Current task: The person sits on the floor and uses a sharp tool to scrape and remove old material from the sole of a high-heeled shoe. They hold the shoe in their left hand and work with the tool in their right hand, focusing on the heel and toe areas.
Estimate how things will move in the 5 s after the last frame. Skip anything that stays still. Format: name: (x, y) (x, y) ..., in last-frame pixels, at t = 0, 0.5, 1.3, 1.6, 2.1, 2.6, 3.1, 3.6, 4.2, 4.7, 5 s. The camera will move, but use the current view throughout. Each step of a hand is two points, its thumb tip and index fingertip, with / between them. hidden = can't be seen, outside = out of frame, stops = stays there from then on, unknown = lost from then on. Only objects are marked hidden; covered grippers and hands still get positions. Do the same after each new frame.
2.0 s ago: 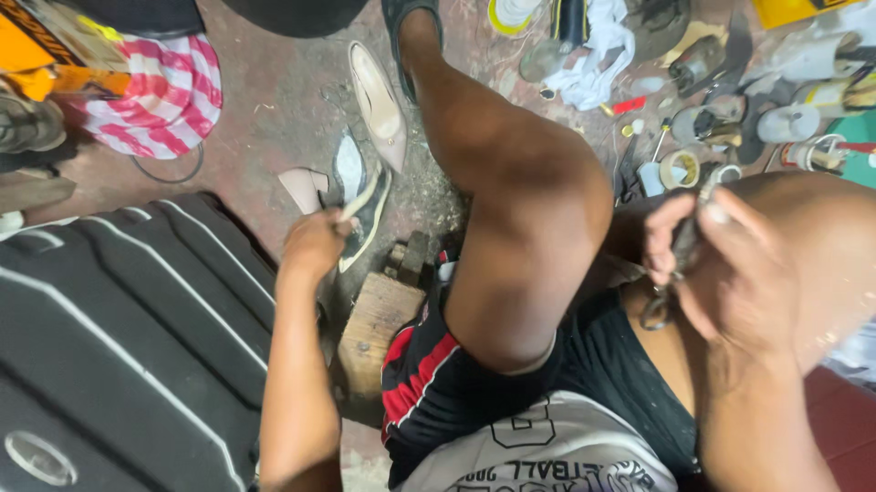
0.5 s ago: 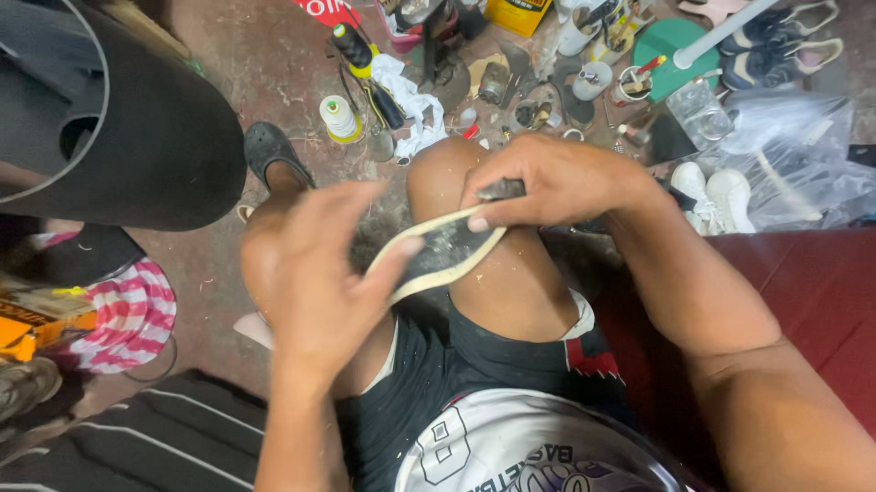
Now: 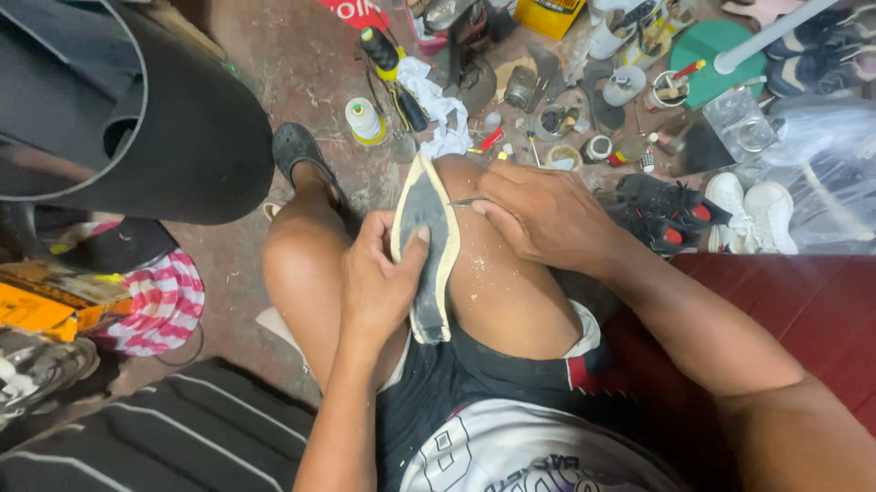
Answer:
slim metal scraping tool: (482, 202) (468, 207) (477, 240) (473, 231) (478, 215) (476, 222) (474, 229) (470, 211) (475, 215) (475, 230) (474, 216)
left hand: (418, 229)/(407, 230) (419, 181)/(408, 188) (419, 189)/(407, 197) (414, 182)/(403, 190) (412, 179)/(403, 188) stops
right hand: (482, 212)/(487, 200) (469, 219)/(465, 203) (483, 247)/(484, 234) (480, 241)/(480, 229) (485, 227)/(488, 214) (476, 240)/(478, 229) (477, 232)/(481, 223) (480, 227)/(484, 216) (481, 228)/(487, 220) (481, 239)/(484, 229) (478, 232)/(482, 223)

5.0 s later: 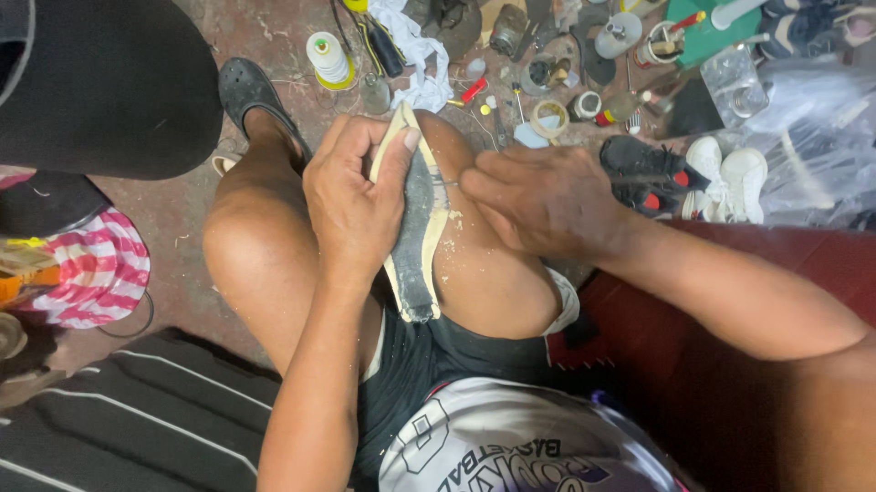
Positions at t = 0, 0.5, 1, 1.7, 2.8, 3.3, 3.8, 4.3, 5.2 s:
dark pointed shoe sole with cream edging: (413, 213) (411, 207) (407, 197) (412, 192) (412, 190) (415, 185) (410, 172) (406, 156) (401, 157)
slim metal scraping tool: (472, 182) (469, 209) (475, 179) (468, 193) (469, 193) (469, 197) (472, 197) (470, 183) (461, 197)
left hand: (404, 131)/(387, 139) (402, 123)/(387, 135) (373, 110)/(372, 127) (408, 124)/(380, 120) (408, 123)/(378, 118) (411, 116)/(379, 109) (419, 131)/(381, 110) (409, 108)/(379, 97) (406, 106)/(373, 92)
right hand: (476, 201)/(482, 191) (469, 222)/(475, 211) (478, 199)/(484, 185) (468, 207)/(471, 192) (475, 209)/(479, 196) (475, 215)/(473, 199) (479, 214)/(479, 201) (478, 193)/(480, 184) (470, 207)/(472, 194)

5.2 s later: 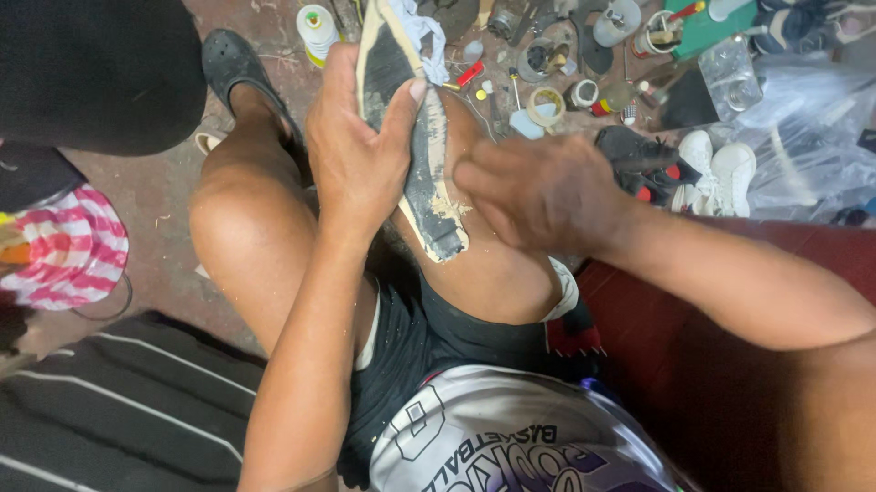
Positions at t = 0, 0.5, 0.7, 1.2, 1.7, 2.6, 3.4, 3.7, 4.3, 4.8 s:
dark pointed shoe sole with cream edging: (411, 134) (407, 127) (401, 113) (401, 106) (399, 104) (391, 90) (386, 91) (384, 88) (381, 80) (353, 72)
slim metal scraping tool: (468, 178) (470, 188) (475, 162) (466, 151) (464, 166) (464, 153) (460, 165) (460, 173) (464, 175) (471, 176)
left hand: (419, 81)/(387, 64) (421, 96)/(374, 45) (420, 106)/(356, 27) (418, 86)/(352, 18) (414, 82)/(350, 15) (416, 112)/(314, 17) (408, 102)/(315, 26) (406, 101)/(313, 24) (398, 98)/(307, 29) (374, 89)/(275, 23)
right hand: (476, 189)/(479, 175) (480, 205)/(484, 193) (476, 180)/(486, 169) (470, 171)/(480, 163) (468, 183)/(474, 172) (469, 169)/(477, 157) (468, 189)/(469, 173) (470, 188)/(472, 174) (470, 198)/(474, 182) (475, 192)/(485, 182)

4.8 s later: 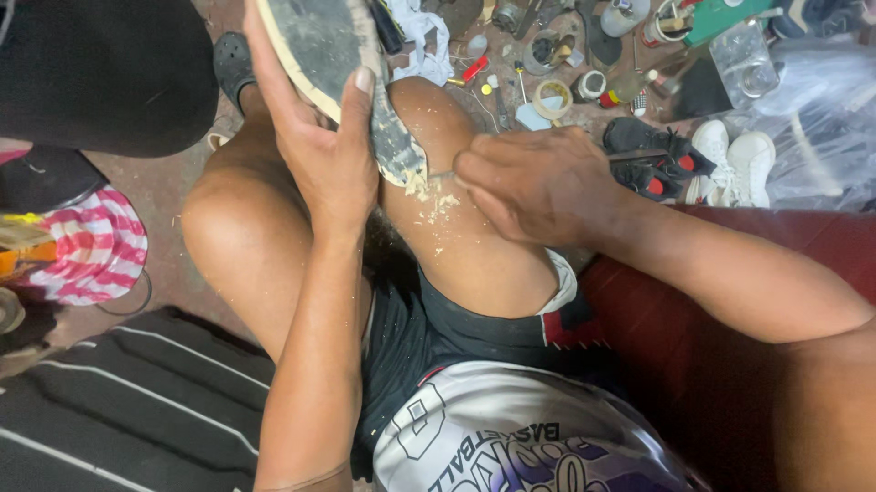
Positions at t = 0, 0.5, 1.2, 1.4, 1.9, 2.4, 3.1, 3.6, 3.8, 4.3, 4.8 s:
dark pointed shoe sole with cream edging: (345, 71) (338, 72) (351, 75) (354, 75) (349, 69) (351, 70) (348, 68) (357, 59) (315, 54) (369, 137) (415, 207)
slim metal scraping tool: (465, 172) (461, 153) (451, 155) (454, 149) (446, 157) (455, 153) (457, 148) (457, 157) (509, 106) (509, 102) (498, 55)
left hand: (367, 88)/(265, 26) (392, 93)/(241, 0) (405, 93)/(294, 13) (410, 101)/(302, 14) (402, 86)/(293, 8) (409, 89)/(300, 8) (404, 86)/(295, 10) (405, 77)/(299, 4) (343, 67)/(254, 14) (229, 142)/(101, 105) (407, 163)/(406, 155)
right hand: (470, 188)/(480, 177) (470, 168)/(486, 162) (462, 177)/(465, 162) (465, 164)/(477, 155) (460, 175)/(456, 160) (468, 169)/(476, 154) (463, 162)/(472, 148) (473, 175)/(463, 153) (476, 122)/(471, 99) (473, 135)/(478, 130) (477, 64)/(480, 41)

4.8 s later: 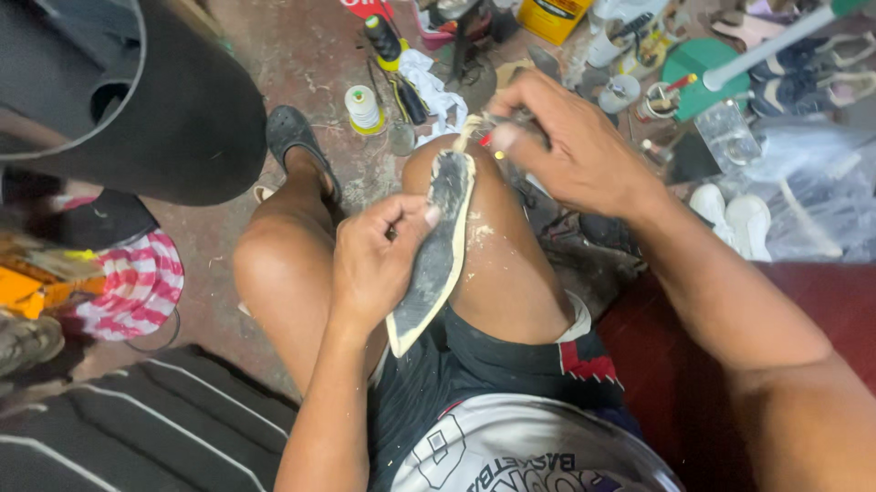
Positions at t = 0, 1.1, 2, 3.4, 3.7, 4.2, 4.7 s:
dark pointed shoe sole with cream edging: (437, 251) (423, 227) (432, 234) (423, 211) (423, 208) (422, 210) (413, 203)
slim metal scraping tool: (517, 130) (480, 188) (471, 173) (471, 195) (473, 192) (476, 193) (469, 220)
left hand: (433, 213)/(431, 205) (409, 170)/(400, 173) (425, 167)/(398, 182) (427, 155)/(408, 151) (429, 152)/(406, 151) (429, 149)/(405, 148) (414, 141)/(397, 135)
right hand: (501, 136)/(502, 117) (476, 196)/(484, 182) (472, 190)/(477, 178) (470, 207)/(467, 192) (476, 207)/(477, 195) (477, 214)/(480, 203) (472, 234)/(475, 223)

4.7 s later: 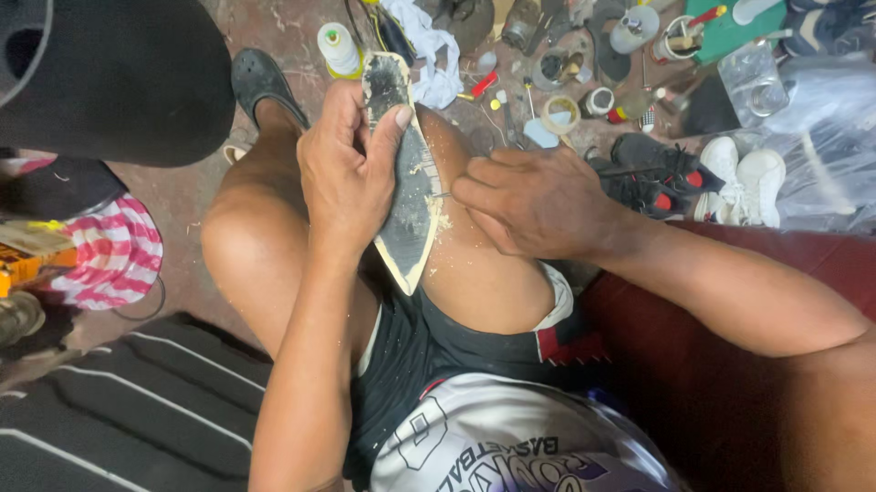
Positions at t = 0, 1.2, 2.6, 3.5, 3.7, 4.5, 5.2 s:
dark pointed shoe sole with cream edging: (402, 175) (394, 143) (280, 54) (291, 135) (364, 114) (362, 112) (357, 108)
slim metal scraping tool: (465, 191) (464, 143) hidden (437, 204) (479, 167) (488, 174) (491, 184)
left hand: (399, 105)/(379, 98) (415, 103)/(360, 59) (333, 78)/(304, 77) (335, 128)/(287, 106) (401, 116)/(355, 91) (405, 113)/(355, 86) (393, 108)/(363, 82)
right hand: (470, 206)/(473, 194) (465, 150)/(461, 137) unknown

